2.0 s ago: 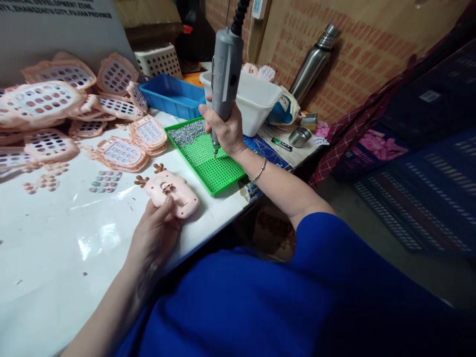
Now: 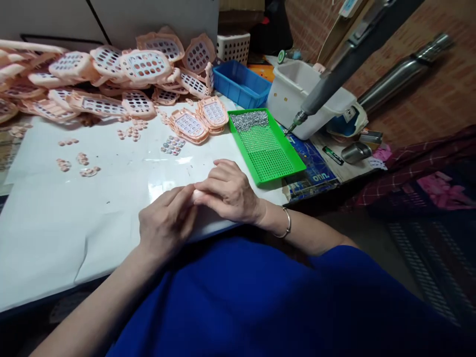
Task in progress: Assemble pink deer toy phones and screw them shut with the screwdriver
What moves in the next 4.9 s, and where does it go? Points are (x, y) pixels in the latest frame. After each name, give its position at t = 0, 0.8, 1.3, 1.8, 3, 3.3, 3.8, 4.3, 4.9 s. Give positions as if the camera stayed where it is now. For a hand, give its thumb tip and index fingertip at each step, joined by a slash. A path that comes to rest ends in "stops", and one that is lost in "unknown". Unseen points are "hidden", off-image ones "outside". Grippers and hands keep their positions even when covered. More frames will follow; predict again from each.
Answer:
pink deer toy phone with brown antlers: (197, 196) (128, 241) outside outside hidden hidden hidden hidden hidden
green and brown circuit board with wired speaker: hidden hidden hidden hidden (136, 207) (121, 207) (147, 216) (156, 230) (162, 190)
left hand: (197, 201)/(194, 187) (171, 204)/(163, 223) (1, 331)/(51, 298) unknown
right hand: (190, 199)/(191, 190) (151, 232)/(147, 212) (175, 203)/(170, 194) (184, 199)/(179, 200) (167, 192)/(165, 193) (132, 199)/(119, 183) (137, 188)/(122, 191) (136, 193)/(130, 198) (221, 207)/(211, 203)

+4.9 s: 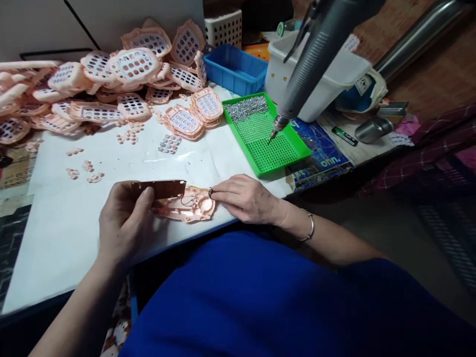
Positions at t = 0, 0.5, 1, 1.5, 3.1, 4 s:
open pink toy phone shell: (184, 206) (184, 206) (184, 206) (184, 206) hidden (204, 199)
green and brown circuit board with wired speaker: (158, 189) (155, 205) (155, 207) (156, 206) (213, 175) (229, 173)
left hand: (154, 192)/(142, 192) (156, 211)/(142, 214) (154, 212)/(142, 218) (154, 211)/(143, 212) unknown
right hand: (220, 202)/(210, 198) (210, 196)/(201, 195) (207, 203)/(205, 202) (208, 200)/(208, 200) (208, 181)/(218, 174) (219, 188)/(217, 149)

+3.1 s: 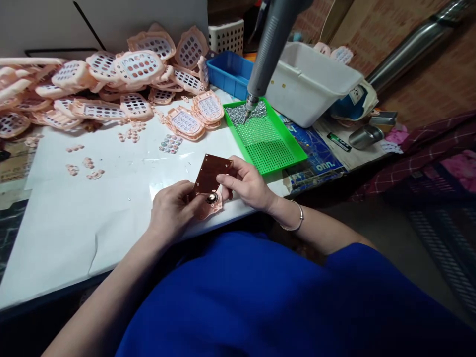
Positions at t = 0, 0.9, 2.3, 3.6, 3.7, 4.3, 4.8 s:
green and brown circuit board with wired speaker: (213, 175) (229, 173) (219, 181) (199, 184) (199, 185) (198, 187) (197, 182)
right hand: (209, 180)/(218, 174) (219, 188)/(217, 151) (223, 184)/(208, 162) (203, 184)/(178, 168) (204, 185)/(177, 170) (199, 189)/(176, 183) (204, 184)/(179, 168)

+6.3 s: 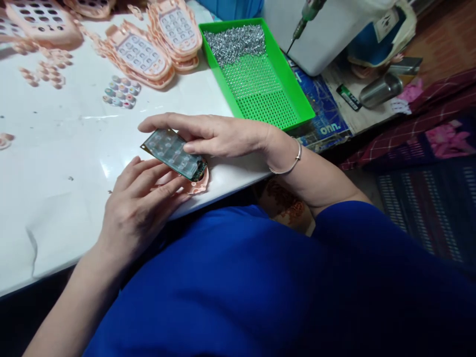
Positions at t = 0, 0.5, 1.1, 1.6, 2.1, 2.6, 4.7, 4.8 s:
open pink toy phone shell: (182, 181) (184, 184) (179, 186) (165, 190) (166, 192) (153, 194) hidden hidden
green and brown circuit board with wired speaker: (173, 154) (172, 159) (169, 160) (166, 172) (171, 182) (168, 182) (166, 171) (171, 170)
left hand: (181, 190)/(187, 180) (181, 191)/(190, 182) (179, 192)/(181, 178) (165, 201)/(120, 147) (170, 202)/(107, 147) (170, 201)/(87, 145) (195, 189)/(183, 171) (194, 192)/(184, 174)
right hand: (182, 147)/(138, 130) (168, 153)/(163, 168) (176, 151)/(153, 139) (164, 161)/(146, 163) (162, 169)/(170, 175) (169, 193)/(167, 174) (154, 182)/(157, 177) (156, 181)/(152, 178)

